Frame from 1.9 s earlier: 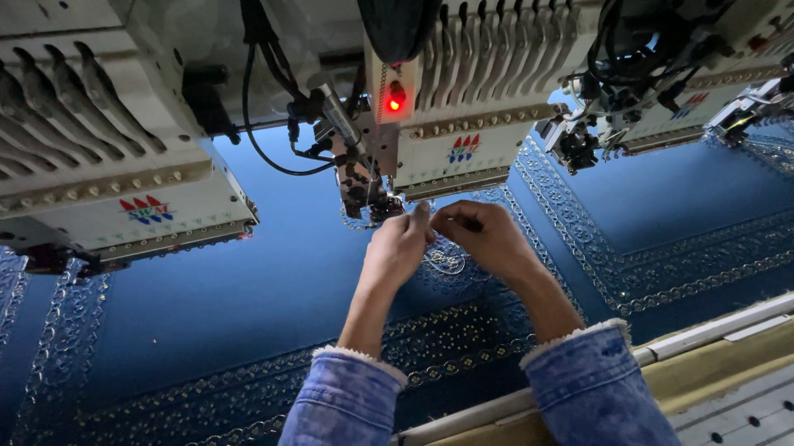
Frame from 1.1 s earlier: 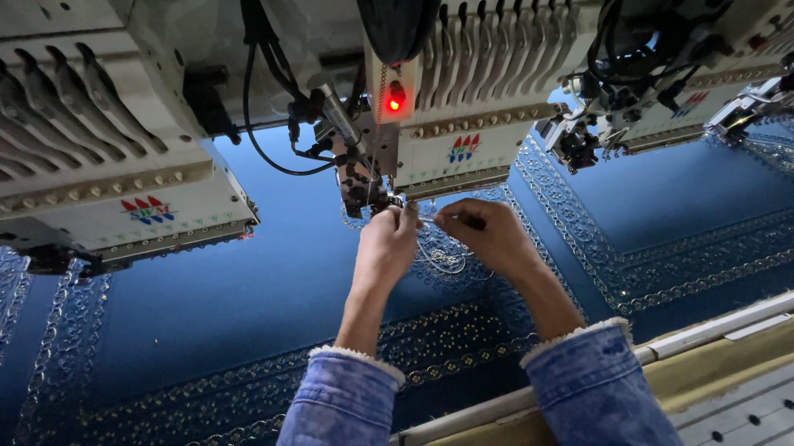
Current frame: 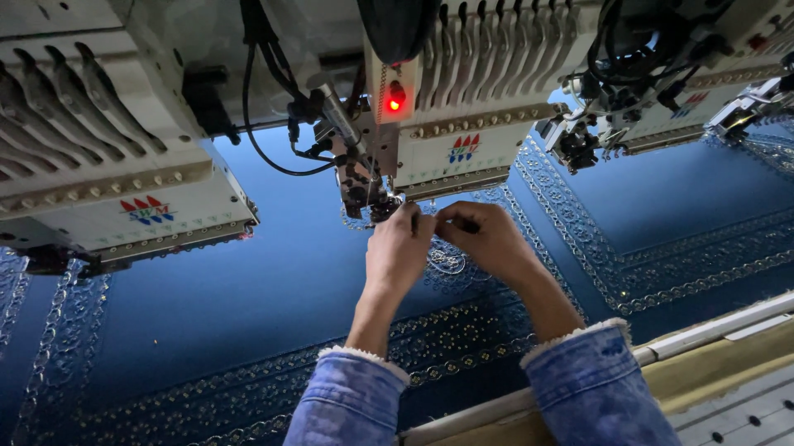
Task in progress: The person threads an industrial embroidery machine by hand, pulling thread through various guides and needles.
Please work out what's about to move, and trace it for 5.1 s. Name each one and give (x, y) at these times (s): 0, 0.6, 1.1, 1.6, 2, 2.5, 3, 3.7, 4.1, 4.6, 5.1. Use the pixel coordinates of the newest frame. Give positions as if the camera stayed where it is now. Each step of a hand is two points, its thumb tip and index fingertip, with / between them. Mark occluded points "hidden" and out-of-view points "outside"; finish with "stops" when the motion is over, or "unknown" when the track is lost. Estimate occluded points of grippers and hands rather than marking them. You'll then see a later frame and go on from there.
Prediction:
left hand: (427, 217)/(425, 225) (417, 224)/(419, 219) (416, 226)/(420, 216) (416, 226)/(419, 215) (417, 227)/(419, 216) (417, 226)/(419, 216) (418, 227)/(419, 217) (422, 229)/(423, 208) stops
right hand: (437, 227)/(432, 222) (446, 217)/(450, 208) (444, 213)/(448, 207) stops

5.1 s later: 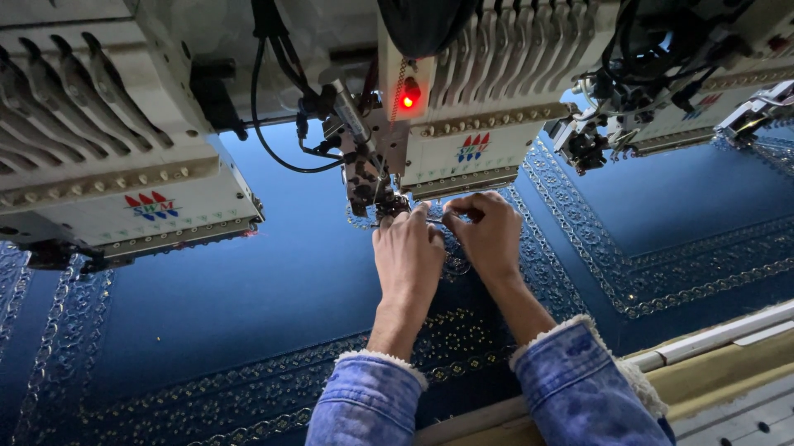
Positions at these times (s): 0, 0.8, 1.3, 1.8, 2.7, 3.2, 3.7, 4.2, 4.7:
white embroidery thread: (449, 244) (450, 244) (450, 245) (449, 245) (460, 225) (433, 244) (444, 255) (441, 239) (454, 255)
left hand: (432, 229)/(425, 207) (433, 230)/(427, 207) (432, 228)/(426, 206) (433, 228)/(427, 206) (452, 218)/(461, 224) (440, 285)/(464, 284) (394, 228)/(404, 229) (461, 267)/(476, 271) (432, 248)/(449, 243)
right hand: (445, 213)/(451, 204) (446, 214)/(452, 207) (444, 215)/(452, 205) (445, 212)/(451, 204) (426, 285)/(431, 281) (448, 226)/(438, 225) (462, 217)/(446, 222) (478, 201)/(464, 202) (466, 235)/(452, 236)

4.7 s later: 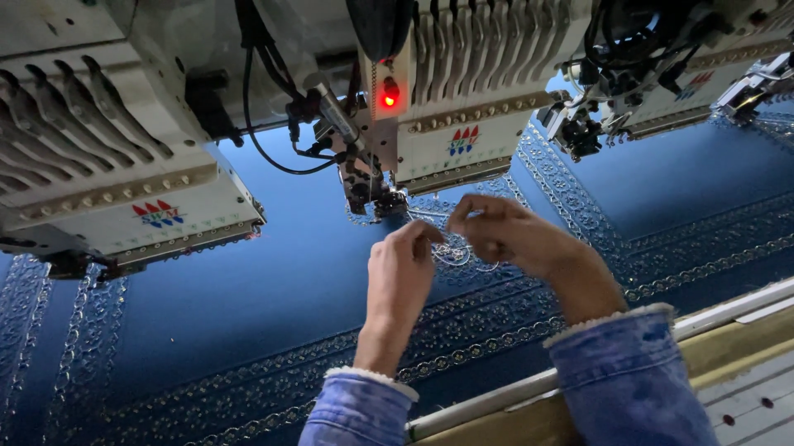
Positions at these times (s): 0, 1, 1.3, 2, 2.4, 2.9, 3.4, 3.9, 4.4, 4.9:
left hand: (427, 241)/(444, 236) (419, 229)/(419, 223) (420, 229)/(421, 222) (416, 216)/(431, 247) (414, 223)/(418, 226) (385, 211)/(391, 228) (419, 225)/(425, 238) (411, 227)/(420, 239) (396, 212)/(405, 239) (400, 213)/(409, 242)
right hand: (458, 226)/(445, 228) (430, 232)/(423, 242) (434, 222)/(428, 225) (433, 230)/(426, 229) (434, 232)/(431, 229) (439, 224)/(433, 223) (440, 230)/(430, 228) (430, 236)/(426, 230) (447, 210)/(454, 205) (446, 210)/(451, 208)

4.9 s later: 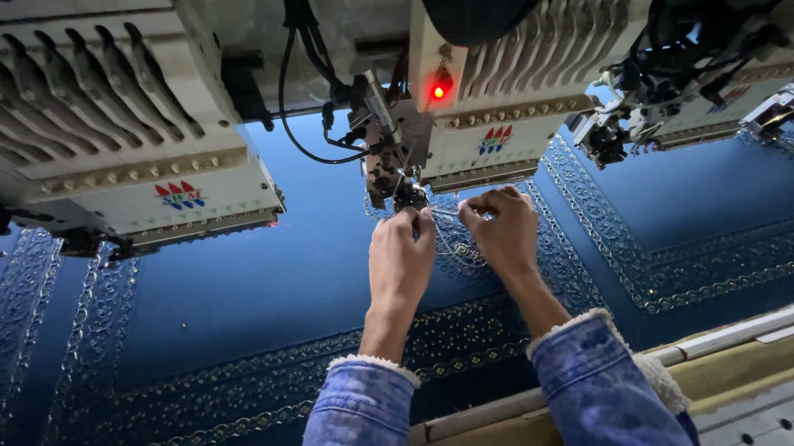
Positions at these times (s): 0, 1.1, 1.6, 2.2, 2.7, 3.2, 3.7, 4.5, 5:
white embroidery thread: (455, 244) (456, 245) (464, 244) (468, 241) (466, 242) (470, 246) (468, 247) (465, 244) (463, 219)
left hand: (421, 207)/(427, 237) (428, 213)/(426, 233) (444, 232)/(445, 198) (452, 232)/(449, 198) (453, 233)/(448, 200) (456, 231)/(449, 201) (451, 230)/(435, 201) (448, 207)/(446, 194) (444, 199)/(440, 203)
right hand: (463, 208)/(469, 206) (461, 210)/(467, 205) (462, 208)/(468, 199) (463, 207)/(465, 198) (456, 209)/(463, 197) (458, 202)/(463, 195) (461, 203)/(464, 193) (468, 210)/(459, 191) (460, 210)/(454, 192)

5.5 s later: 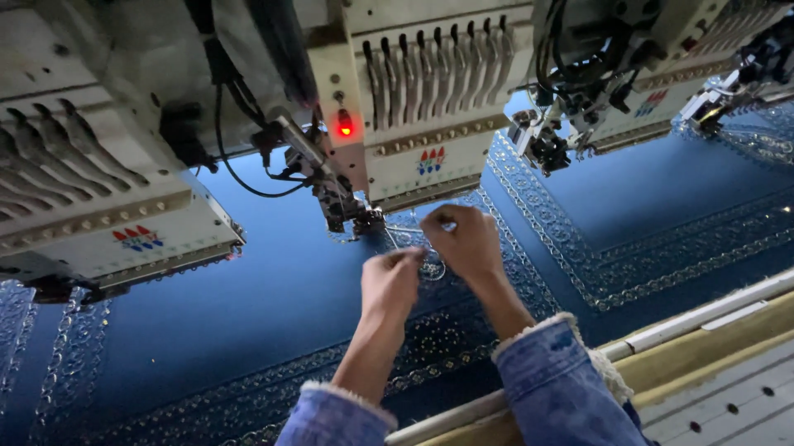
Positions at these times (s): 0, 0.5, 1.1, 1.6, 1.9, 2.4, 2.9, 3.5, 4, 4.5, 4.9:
white embroidery thread: (421, 249) (426, 262) (421, 261) (411, 258) (406, 254) (386, 238) (388, 240) (421, 261) (428, 267) stops
left hand: (421, 254)/(429, 257) (412, 258)/(424, 264) (443, 315)/(455, 318) (408, 302)/(422, 298) (405, 301)/(420, 299) (363, 261)/(376, 259) (366, 263)/(380, 261) (366, 264)/(381, 263) (377, 332)/(401, 331) unknown
right hand: (422, 217)/(422, 218) (428, 254)/(420, 252) (433, 199)/(421, 211) (414, 209)/(402, 211) (395, 200)/(390, 213) (400, 231)/(422, 217) (394, 225)/(416, 210) (418, 226)/(413, 210) (382, 287)/(347, 375) unknown

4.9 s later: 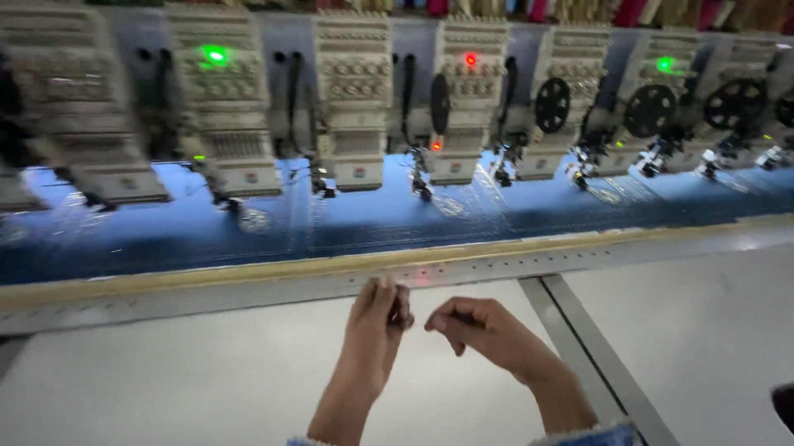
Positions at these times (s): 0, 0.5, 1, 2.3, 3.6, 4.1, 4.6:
left hand: (388, 278)/(388, 305) outside unknown
right hand: (437, 320)/(426, 331) outside unknown

